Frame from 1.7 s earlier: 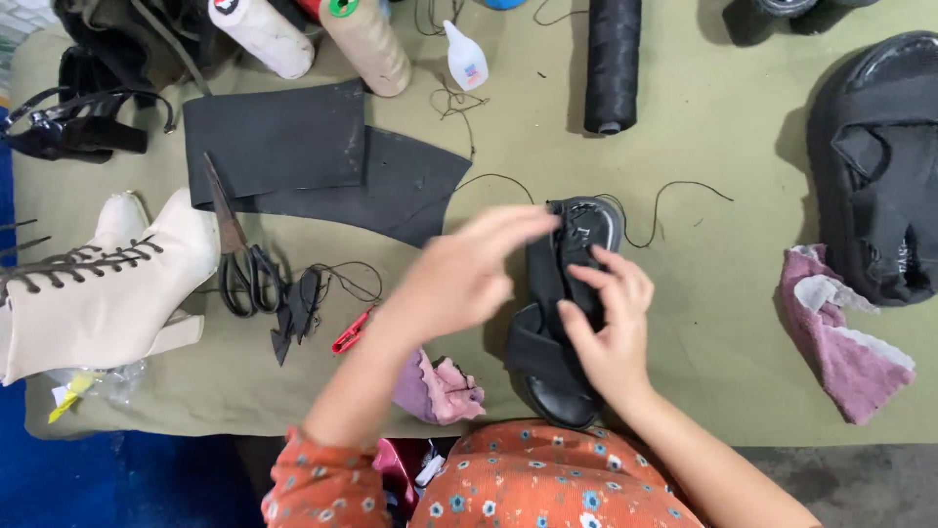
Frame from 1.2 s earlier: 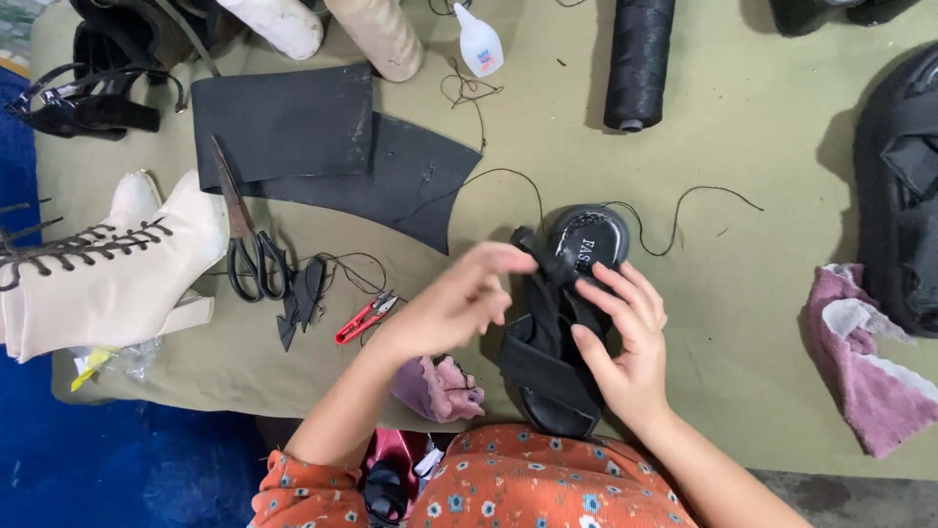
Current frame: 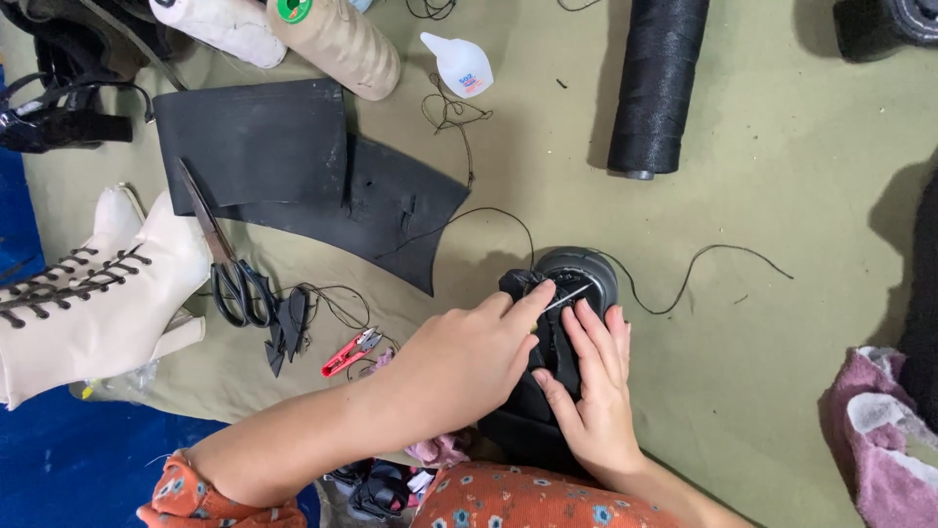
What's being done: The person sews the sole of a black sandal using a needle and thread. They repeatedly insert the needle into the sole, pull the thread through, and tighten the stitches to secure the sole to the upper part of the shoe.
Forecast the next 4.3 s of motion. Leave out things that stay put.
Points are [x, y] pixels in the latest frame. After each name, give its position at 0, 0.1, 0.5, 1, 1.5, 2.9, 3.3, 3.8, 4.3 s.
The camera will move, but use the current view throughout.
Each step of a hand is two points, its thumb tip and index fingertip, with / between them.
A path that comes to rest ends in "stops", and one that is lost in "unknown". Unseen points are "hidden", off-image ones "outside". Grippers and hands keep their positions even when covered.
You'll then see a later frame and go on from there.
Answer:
black platform sandal: [554, 355] [553, 353] [553, 355] [552, 355] [552, 357] [515, 374] [510, 329] [520, 297] [514, 288]
wooden-handled sewing awl: [542, 309] [543, 311] [541, 310] [540, 311] [540, 312] [539, 349] [535, 357] [542, 343] [549, 328]
left hand: [530, 341]/[549, 283] [529, 342]/[546, 283] [511, 348]/[544, 282] [526, 342]/[547, 281] [528, 344]/[546, 282] [521, 374]/[530, 322] [529, 375]/[502, 351] [521, 356]/[506, 350] [531, 343]/[519, 337]
right hand: [543, 373]/[570, 315] [544, 373]/[569, 315] [543, 372]/[570, 314] [543, 372]/[570, 314] [544, 372]/[571, 315] [455, 431]/[488, 365] [503, 425]/[492, 414] [482, 380]/[494, 342] [465, 390]/[480, 330]

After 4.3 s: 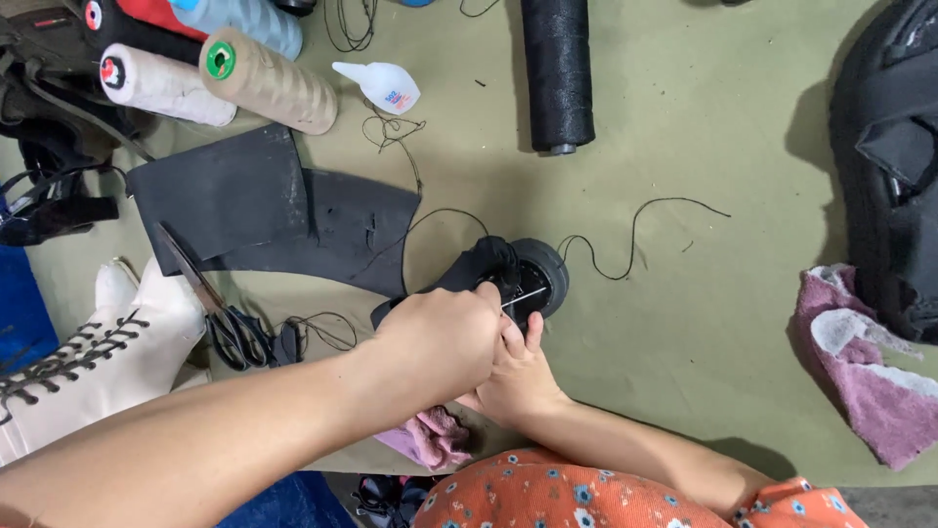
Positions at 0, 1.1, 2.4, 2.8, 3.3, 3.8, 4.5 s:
black platform sandal: [481, 282] [479, 285] [478, 286] [478, 282] [490, 350] [446, 440] [411, 463]
wooden-handled sewing awl: [501, 307] [510, 304] [532, 294] [525, 321] [513, 372] [445, 450] [403, 451]
length of black thread: [604, 274] [604, 274] [604, 274] [604, 274] [604, 274] [630, 276] [568, 296]
left hand: [486, 323]/[477, 321] [497, 315]/[485, 312] [529, 307]/[507, 306] [530, 294]/[517, 302] [518, 393]/[480, 386] [454, 479]/[420, 465] [410, 481]/[391, 460]
right hand: [454, 388]/[452, 326] [467, 401]/[465, 339] [465, 385]/[469, 343] [460, 384]/[472, 358] [696, 327]/[642, 264] [693, 360]/[683, 359] [533, 364]/[527, 355]

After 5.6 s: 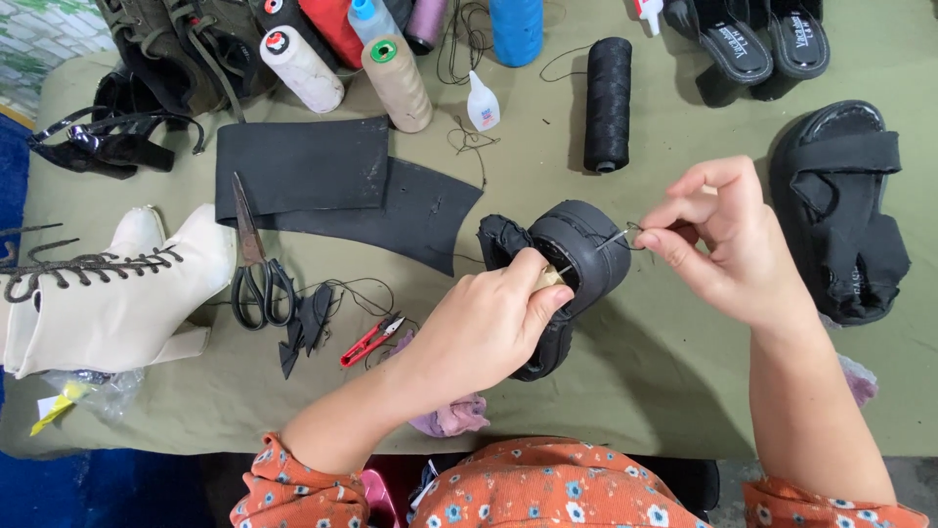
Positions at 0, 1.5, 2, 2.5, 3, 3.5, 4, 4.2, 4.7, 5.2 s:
black platform sandal: [554, 287] [614, 277] [606, 274] [619, 272] [613, 266] [610, 276] [602, 284] stops
wooden-handled sewing awl: [551, 276] [610, 243] [595, 239] [610, 245] [605, 226] [607, 225] [591, 252] [592, 257] [576, 267] [588, 254]
length of black thread: [635, 238] [487, 280] stops
left hand: [561, 293]/[530, 297] [613, 254]/[608, 265] [591, 247]/[563, 199] [610, 262]/[601, 189] [571, 259]/[595, 202] [605, 259]/[591, 199] [591, 272]/[592, 205] [589, 274]/[593, 205] [579, 280]/[603, 214] [570, 293]/[592, 226]
right hand: [647, 234]/[684, 199] [639, 234]/[692, 186] [623, 219]/[660, 172] [654, 220]/[692, 180] [636, 213]/[670, 171] [633, 221]/[672, 184] [625, 233]/[666, 191] [635, 233]/[672, 188] [635, 235]/[675, 184] [640, 226]/[680, 175]

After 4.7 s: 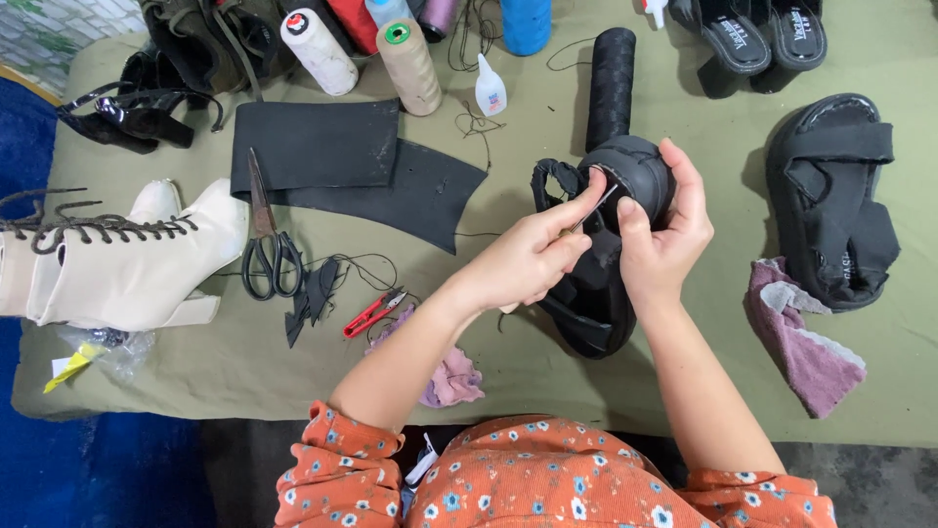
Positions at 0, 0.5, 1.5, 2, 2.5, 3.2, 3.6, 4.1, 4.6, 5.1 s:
wooden-handled sewing awl: [575, 227] [586, 213] [553, 201] [549, 225] [547, 265] [542, 244] [553, 241] [562, 248] [554, 245] [553, 232]
left hand: [576, 239]/[601, 177] [567, 251]/[590, 186] [517, 210]/[556, 145] [538, 241]/[566, 152] [558, 280]/[550, 188] [544, 263]/[543, 186] [550, 257]/[556, 181] [564, 263]/[566, 189] [549, 257]/[560, 181] [552, 246]/[552, 163]
right hand: [631, 197]/[671, 149] [637, 190]/[676, 142] [633, 208]/[665, 155] [632, 212]/[666, 155] [629, 206]/[675, 164] [630, 212]/[677, 168] [628, 214]/[672, 170] stops

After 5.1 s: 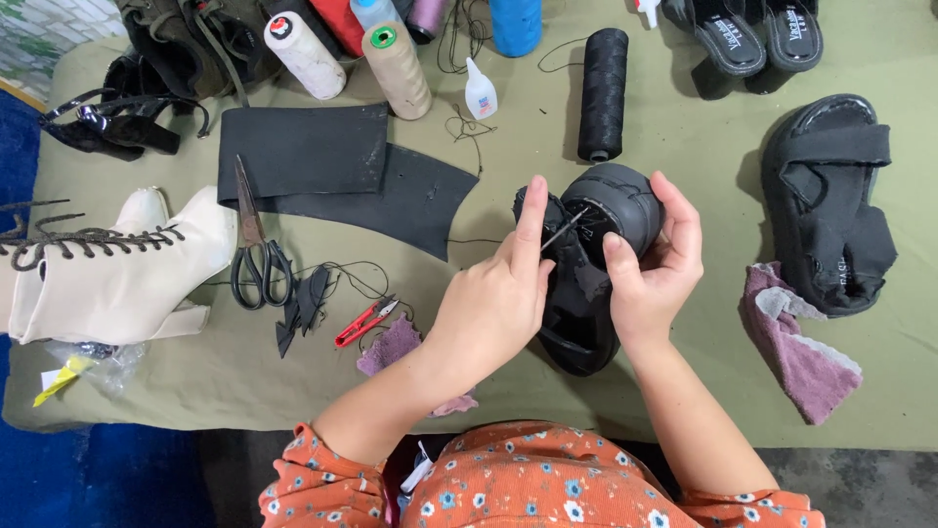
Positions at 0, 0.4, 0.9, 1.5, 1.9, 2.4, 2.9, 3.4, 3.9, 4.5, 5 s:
black platform sandal: [586, 268] [587, 272] [585, 270] [584, 268] [582, 269] [579, 269] [582, 267] [576, 290] [576, 292] [592, 260] [598, 255]
wooden-handled sewing awl: [541, 249] [537, 240] [531, 242] [527, 245] [526, 247] [527, 256] [504, 309] [444, 283] [573, 210] [654, 282] [659, 278]
length of black thread: [475, 241] hidden hidden hidden hidden hidden hidden hidden [639, 227] [673, 176] [692, 180]
left hand: [541, 263]/[539, 180] [532, 258]/[547, 173] [525, 257]/[551, 170] [528, 261]/[553, 161] [527, 263]/[553, 165] [529, 273]/[561, 177] [509, 330]/[543, 196] [446, 217]/[456, 163] [585, 223]/[577, 204] [626, 273]/[651, 264] [632, 263]/[655, 259]
right hand: [617, 233]/[670, 180] [613, 237]/[657, 187] [610, 238]/[654, 187] [612, 240]/[654, 187] [610, 240]/[653, 187] [605, 241]/[649, 187] [615, 227]/[655, 177] [624, 220]/[641, 188] [660, 243]/[652, 256] [749, 171]/[748, 201] [798, 165]/[783, 203]

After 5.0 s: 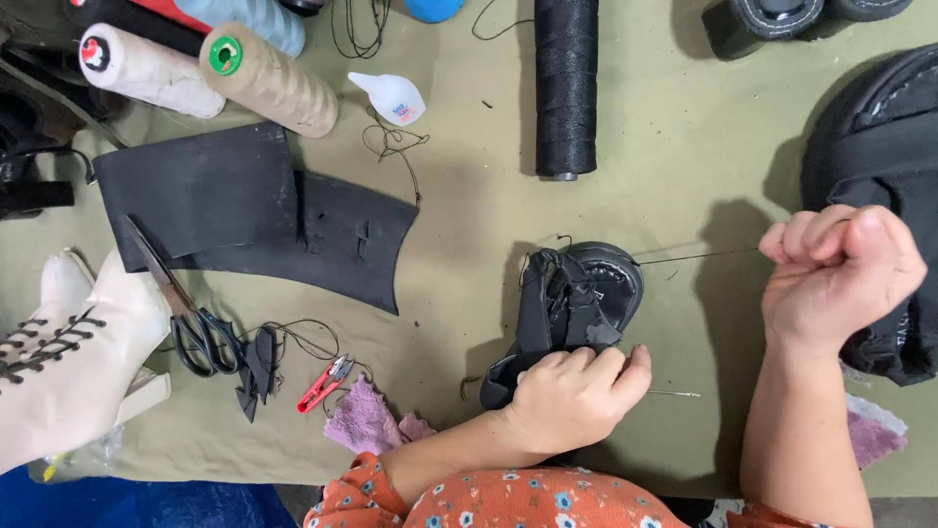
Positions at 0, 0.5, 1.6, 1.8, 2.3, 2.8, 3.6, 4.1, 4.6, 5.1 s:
black platform sandal: [564, 346] [567, 351] [567, 395] [556, 401] [556, 401] [556, 401] [514, 426] [487, 463] [491, 464] [482, 481]
wooden-handled sewing awl: [642, 390] [642, 398] [642, 320] [553, 288] [609, 323] [572, 375] [306, 483] outside [389, 519] [381, 486]
length of black thread: [689, 257] [703, 261] [724, 285] [708, 281] [714, 279] [674, 303] [412, 433] [619, 452] [618, 444] [607, 458]
left hand: [607, 364]/[638, 357] [610, 370]/[641, 362] [620, 306]/[621, 324] [589, 284]/[595, 300] [587, 313]/[582, 328] [578, 388]/[564, 404] [300, 478]/[281, 498] [369, 519]/outside [389, 491]/[396, 496] [357, 438]/[370, 445]
right hand: [859, 214]/[829, 263] [914, 208]/[876, 253] outside outside outside [751, 353]/[765, 294] [663, 351]/[644, 364] [641, 454]/[625, 471] [633, 451]/[617, 487] [617, 480]/[608, 511]

